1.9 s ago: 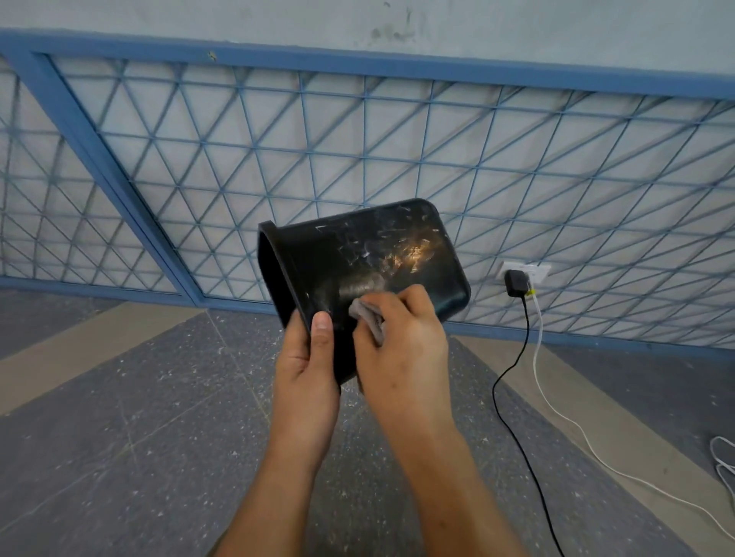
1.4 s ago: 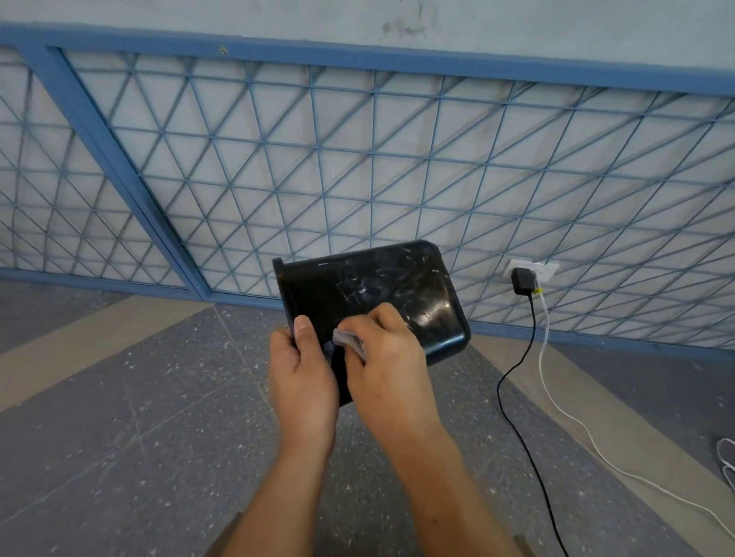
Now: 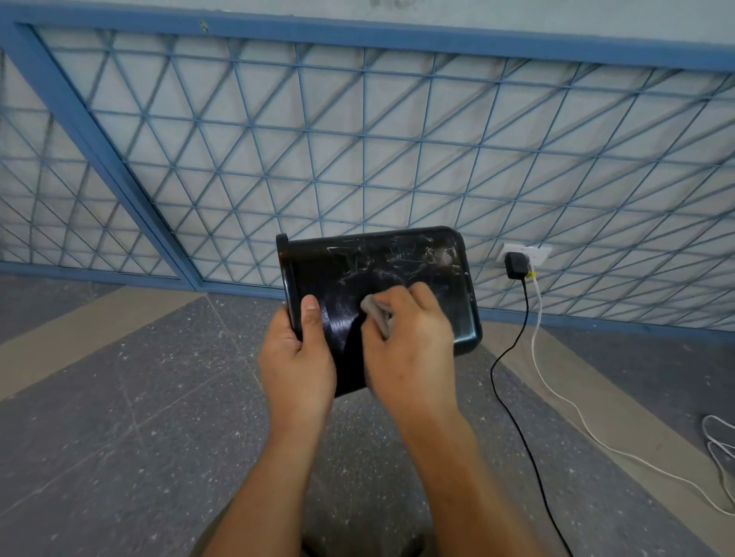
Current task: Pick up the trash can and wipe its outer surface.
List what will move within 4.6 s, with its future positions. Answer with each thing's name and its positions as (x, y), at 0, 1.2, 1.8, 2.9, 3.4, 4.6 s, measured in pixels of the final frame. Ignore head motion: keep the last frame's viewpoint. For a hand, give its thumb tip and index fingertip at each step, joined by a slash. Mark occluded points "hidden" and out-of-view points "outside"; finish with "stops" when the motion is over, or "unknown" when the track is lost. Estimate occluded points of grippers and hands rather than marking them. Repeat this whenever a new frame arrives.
gray cloth: (377, 314) (390, 305) (431, 310) (452, 275) (480, 325) (421, 296)
left hand: (302, 298)/(322, 311) (334, 303)/(337, 342) (360, 315)/(352, 348) (363, 313)/(356, 338) (358, 312)/(355, 338) (361, 307)/(349, 338)
right hand: (370, 314)/(374, 300) (386, 295)/(385, 286) (444, 263)/(442, 266) (446, 267)/(448, 260) (491, 278)/(493, 279) (419, 262)/(420, 269)

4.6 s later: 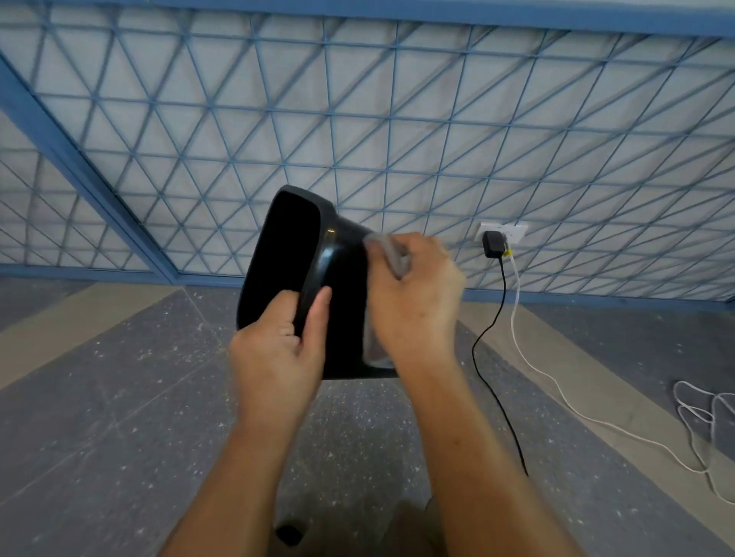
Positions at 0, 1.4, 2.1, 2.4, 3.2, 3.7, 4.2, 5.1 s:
black plastic trash can: (342, 293) (334, 295) (351, 296) (342, 299) (327, 297) (298, 284) (317, 283) (324, 283)
gray cloth: (385, 276) (387, 275) (472, 257) (443, 284) (424, 300) (409, 310) (347, 332) (402, 278)
left hand: (320, 289)/(311, 322) (291, 285)/(293, 318) (257, 275)/(280, 314) (248, 274)/(272, 310) (238, 279)/(250, 335) (207, 282)/(242, 312) (224, 280)/(257, 314) (239, 283)/(275, 297)
right hand: (380, 240)/(383, 248) (380, 256)/(382, 266) (455, 244)/(461, 230) (426, 285)/(421, 263) (415, 303)/(409, 281) (393, 307)/(396, 302) (343, 334)/(348, 328) (395, 277)/(399, 266)

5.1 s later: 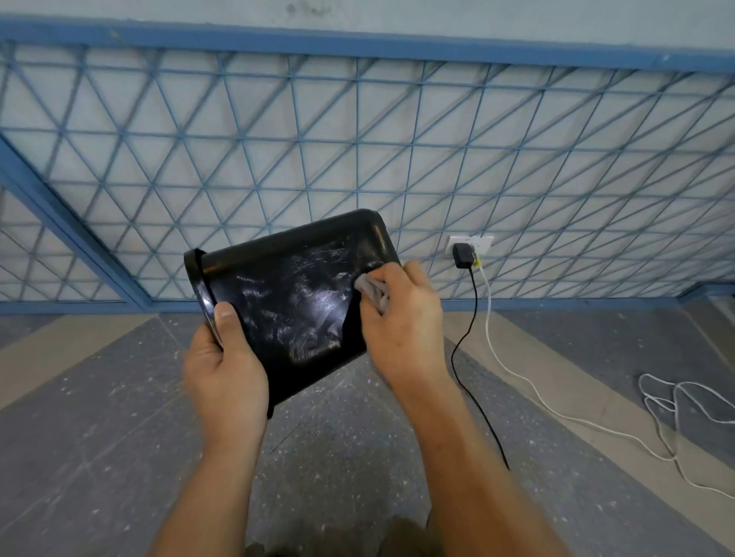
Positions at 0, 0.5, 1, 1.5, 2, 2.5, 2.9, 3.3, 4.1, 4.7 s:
black plastic trash can: (299, 302) (305, 297) (306, 292) (302, 292) (307, 293) (315, 294) (323, 294) (323, 295) (328, 299) (334, 300)
gray cloth: (373, 293) (327, 349) (328, 340) (353, 332) (341, 326) (343, 309) (337, 312) (336, 308) (331, 307) (326, 310)
left hand: (215, 306)/(252, 318) (218, 304)/(257, 329) (216, 299)/(255, 323) (216, 300)/(253, 325) (222, 301)/(256, 330) (229, 298)/(261, 333) (236, 296)/(267, 332) (239, 297)/(268, 332) (246, 299)/(273, 332) (262, 301)/(285, 329)
right hand: (367, 292)/(370, 282) (324, 350)/(331, 348) (320, 324)/(325, 312) (344, 305)/(351, 297) (329, 324)/(336, 318) (334, 310)/(339, 304) (327, 311)/(333, 304) (326, 308)/(333, 296) (319, 305)/(326, 294) (315, 291)/(328, 296)

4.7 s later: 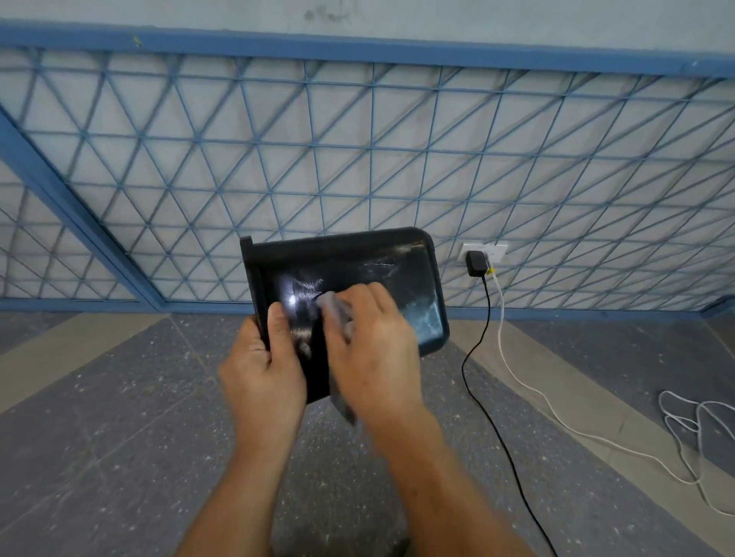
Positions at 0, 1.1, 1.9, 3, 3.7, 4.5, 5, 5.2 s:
black plastic trash can: (346, 308) (345, 313) (334, 311) (341, 321) (328, 315) (340, 323) (342, 321) (329, 320)
gray cloth: (338, 318) (391, 293) (365, 272) (419, 337) (389, 334) (466, 309) (447, 299) (417, 298)
left hand: (273, 307)/(295, 336) (305, 310)/(303, 346) (340, 323)/(340, 311) (320, 324)/(323, 344) (332, 334)/(329, 342) (297, 314)/(309, 323) (269, 315)/(284, 301) (259, 316)/(276, 306)
right hand: (327, 299)/(340, 304) (386, 276)/(401, 289) (358, 257)/(368, 274) (431, 274)/(440, 290) (392, 266)/(398, 278) (497, 275)/(507, 272) (449, 293)/(455, 282) (419, 308)/(420, 288)

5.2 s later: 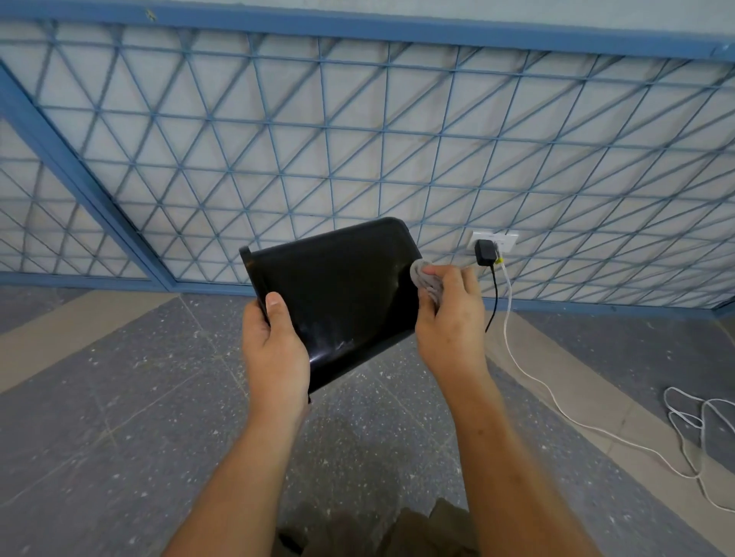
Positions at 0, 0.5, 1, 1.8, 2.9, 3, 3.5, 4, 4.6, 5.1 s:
black plastic trash can: (339, 299) (316, 300) (317, 295) (330, 299) (342, 310) (347, 308) (361, 318) (348, 323) stops
gray cloth: (426, 281) (335, 305) (316, 314) (394, 277) (324, 367) (337, 350) (315, 308) (310, 282) (402, 277) (390, 275)
left hand: (270, 292)/(286, 283) (251, 294)/(270, 286) (245, 293)/(264, 285) (257, 283)/(284, 290) (254, 287)/(282, 281) (261, 280)/(285, 273) (288, 297)/(306, 306) (288, 289)/(315, 319) (280, 293)/(300, 326) (297, 292)/(305, 343)
right hand: (429, 291)/(430, 271) (347, 319)/(337, 305) (320, 303)/(316, 286) (402, 290)/(394, 267) (332, 368)/(310, 360) (347, 350)/(329, 337) (315, 323)/(316, 288) (306, 299)/(306, 267) (408, 289)/(406, 261) (400, 291)/(395, 260)

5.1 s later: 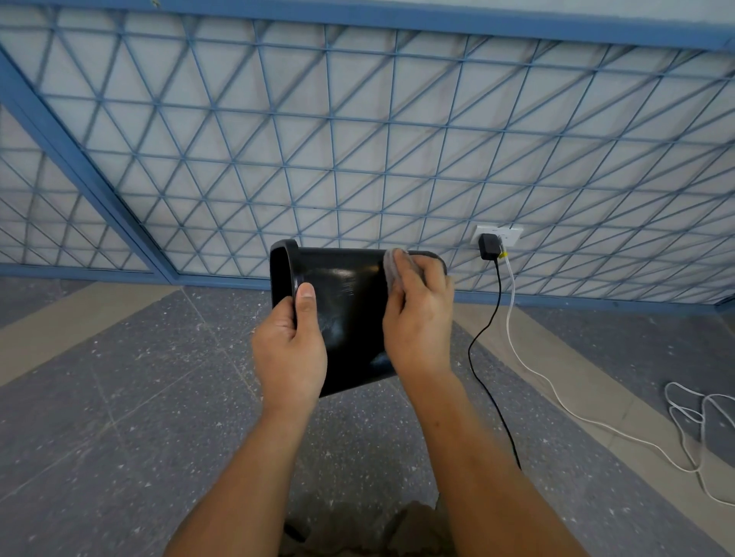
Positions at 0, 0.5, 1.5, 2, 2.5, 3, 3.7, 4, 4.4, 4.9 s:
black plastic trash can: (357, 315) (351, 315) (326, 300) (357, 310) (358, 315) (361, 315) (372, 328) (370, 327) (379, 324) (365, 329)
gray cloth: (395, 269) (315, 278) (410, 313) (336, 302) (426, 292) (333, 297) (378, 298) (377, 352) (395, 283) (392, 296)
left hand: (302, 285)/(310, 337) (289, 289)/(326, 311) (236, 278)/(272, 299) (271, 282)/(303, 312) (276, 279)/(302, 316) (296, 283)/(320, 300) (296, 281)/(322, 280) (281, 286)/(310, 291) (291, 281)/(318, 294) (277, 284)/(302, 304)
right hand: (405, 285)/(400, 253) (318, 291)/(311, 257) (405, 315)/(406, 297) (340, 316)/(333, 290) (425, 295)/(429, 272) (339, 309)/(327, 284) (339, 286)/(324, 267) (332, 354)/(304, 349) (356, 271)/(333, 265) (367, 290)/(343, 287)

